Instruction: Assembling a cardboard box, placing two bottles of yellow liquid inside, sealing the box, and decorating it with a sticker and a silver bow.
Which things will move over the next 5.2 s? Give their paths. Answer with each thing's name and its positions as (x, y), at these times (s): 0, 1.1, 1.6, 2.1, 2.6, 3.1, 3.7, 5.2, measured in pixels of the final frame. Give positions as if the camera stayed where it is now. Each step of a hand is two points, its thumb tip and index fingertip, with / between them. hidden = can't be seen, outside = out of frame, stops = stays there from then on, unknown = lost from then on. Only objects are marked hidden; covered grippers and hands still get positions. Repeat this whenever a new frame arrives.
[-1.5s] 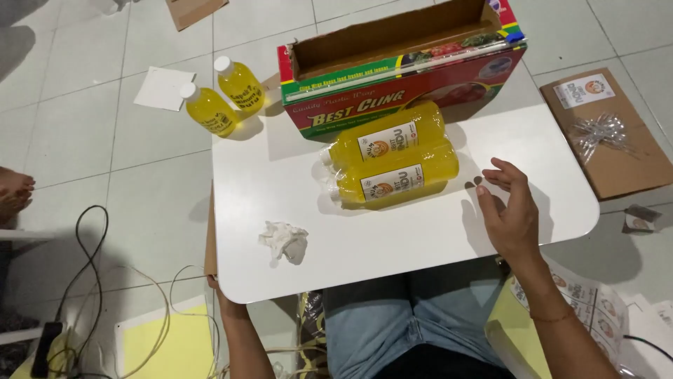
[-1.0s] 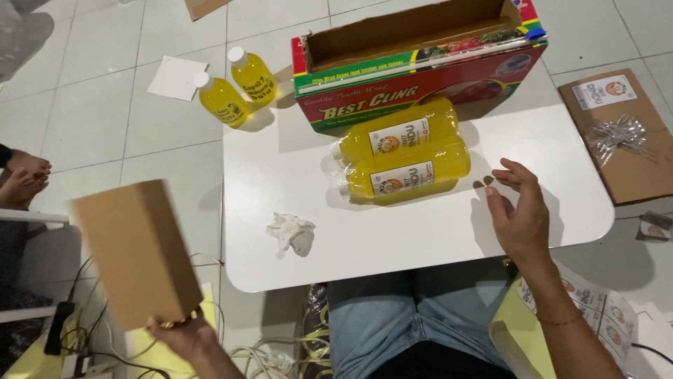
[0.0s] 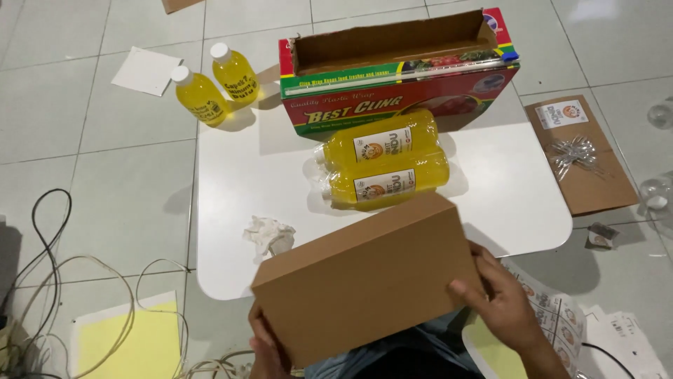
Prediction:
brown cardboard box sleeve: (368, 279) (586, 249) (494, 247) (396, 244) (292, 242) (194, 211) (242, 203) (242, 203)
open cardboard box tray: hidden (400, 271) (402, 244) (428, 225) (428, 225) (428, 225) (437, 216) (414, 213)
left hand: (282, 329)/(263, 293) (325, 285)/(321, 253) (328, 270)/(317, 240) (338, 270)/(311, 233) (238, 330)/(225, 305) (201, 284)/(142, 294) (271, 302)/(237, 297) (353, 249)/(338, 210)
right hand: (455, 285)/(452, 258) outside/(664, 234) unknown

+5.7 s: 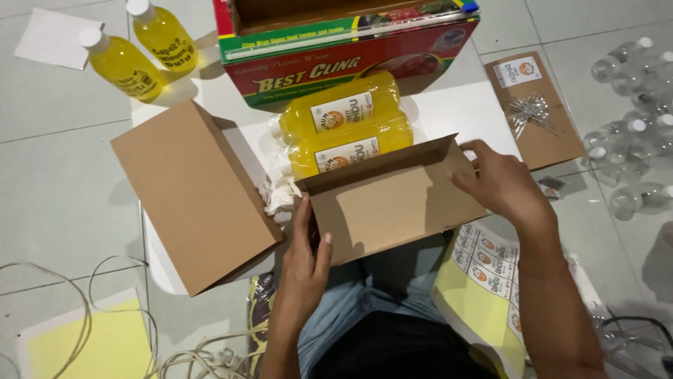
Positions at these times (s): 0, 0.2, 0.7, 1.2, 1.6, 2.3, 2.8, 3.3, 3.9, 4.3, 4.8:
open cardboard box tray: (389, 200) (390, 199) (391, 199) (393, 201) (389, 199) (391, 198) (392, 201) (390, 200) (388, 200) (392, 203) (409, 206)
right hand: (459, 179)/(468, 152) (464, 199)/(469, 178) (468, 197)/(468, 174) (477, 218)/(472, 183) (479, 203)/(473, 173) (453, 150)/(461, 153) (457, 154)/(458, 148) (457, 146)/(466, 165) (461, 178)/(463, 179) (462, 196)/(474, 198) (480, 184)/(490, 154)

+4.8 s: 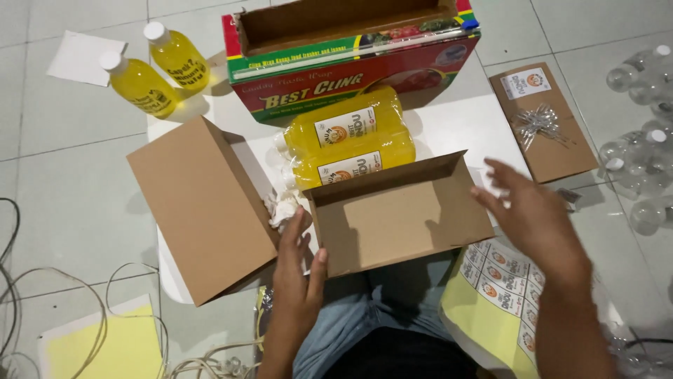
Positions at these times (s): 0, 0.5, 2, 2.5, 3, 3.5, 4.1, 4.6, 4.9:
plastic-wrapped pair of yellow bottles: (348, 143) (348, 143) (407, 202) (415, 224) (405, 218) (406, 214) (402, 216) (407, 213) (409, 212)
left hand: (322, 250)/(300, 210) (274, 131)/(264, 135) (318, 191)/(302, 172) (341, 212)/(349, 215) (349, 204)/(338, 209) (347, 210)/(313, 196) (347, 213)/(318, 197) (347, 214)/(321, 197) (346, 224)/(322, 202)
right hand: (474, 192)/(485, 162) (413, 90)/(414, 99) (496, 148)/(462, 164) (474, 189)/(456, 185) (443, 189)/(458, 155) (483, 188)/(481, 183) (467, 220)/(459, 188) (485, 215)/(478, 180) (493, 223)/(484, 186)

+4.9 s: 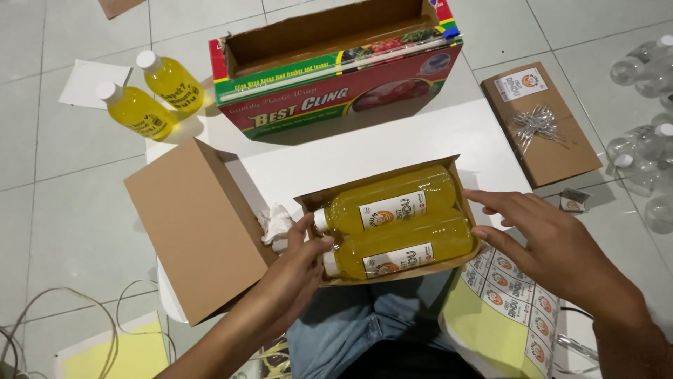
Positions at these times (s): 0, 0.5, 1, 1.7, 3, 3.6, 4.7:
open cardboard box tray: (387, 222) (387, 222) (387, 222) (381, 231) (379, 226) (377, 225) (372, 209)
plastic-wrapped pair of yellow bottles: (395, 225) (395, 225) (395, 225) (389, 233) (389, 229) (385, 228) (375, 211)
crumpled white tissue: (276, 225) (276, 225) (276, 225) (276, 225) (265, 189) (248, 176) (248, 176)
left hand: (331, 241)/(313, 218) (318, 249)/(317, 231) (321, 265)/(317, 247) (289, 232)/(259, 196) (261, 205)/(268, 192) (299, 225)/(270, 189) (291, 203)/(281, 179)
right hand: (483, 234)/(472, 196) (487, 250)/(475, 208) (488, 251)/(476, 214) (473, 183)/(454, 152) (462, 189)/(452, 170) (462, 195)/(452, 165) (442, 160)/(428, 138)

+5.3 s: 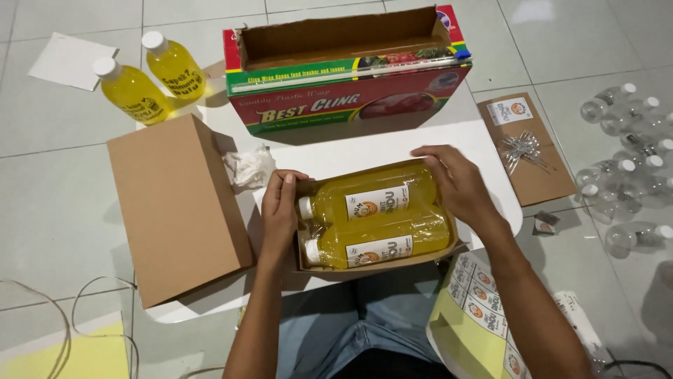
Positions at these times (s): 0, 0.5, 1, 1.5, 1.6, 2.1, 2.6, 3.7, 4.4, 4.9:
left hand: (287, 175)/(304, 179) (371, 174)/(359, 155) (411, 175)/(387, 176) (406, 184)/(387, 156) (400, 203)/(386, 161) (346, 284)/(309, 228) (322, 270)/(305, 225) (369, 269)/(346, 244) (357, 273)/(326, 256) (213, 291)/(150, 269)
right hand: (429, 162)/(416, 157) (406, 259)/(432, 209) (399, 259)/(440, 195) (411, 272)/(454, 199) (443, 251)/(475, 194) (453, 233)/(461, 187) (438, 252)/(450, 204) (355, 169)/(359, 165) (358, 181)/(355, 166) (359, 184)/(360, 174)

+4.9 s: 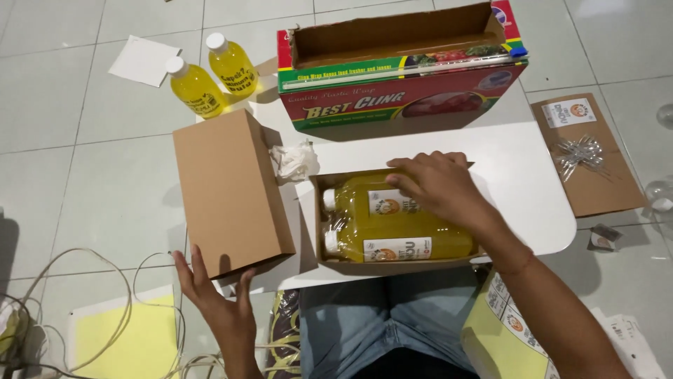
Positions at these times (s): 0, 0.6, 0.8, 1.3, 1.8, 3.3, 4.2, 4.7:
brown cardboard box sleeve: (231, 193) (233, 218) (362, 226) (587, 257) (592, 216) (569, 203) (558, 190) (558, 189)
open cardboard box tray: (394, 216) (401, 217) (401, 217) (401, 217) (390, 212) (382, 210) (381, 214) (380, 215)
left hand: (250, 273)/(196, 250) (194, 327)/(186, 300) (281, 327)/(268, 312) (452, 284)/(452, 243) (456, 253)/(449, 240) (448, 162)/(441, 163) (451, 158)/(444, 162) (458, 155)/(445, 162)
right hand: (389, 177)/(391, 167) (440, 226)/(441, 166) (541, 236)/(539, 143) outside/(671, 238) outside (485, 167)/(476, 151) (473, 151)/(468, 154) (470, 153)/(467, 153)

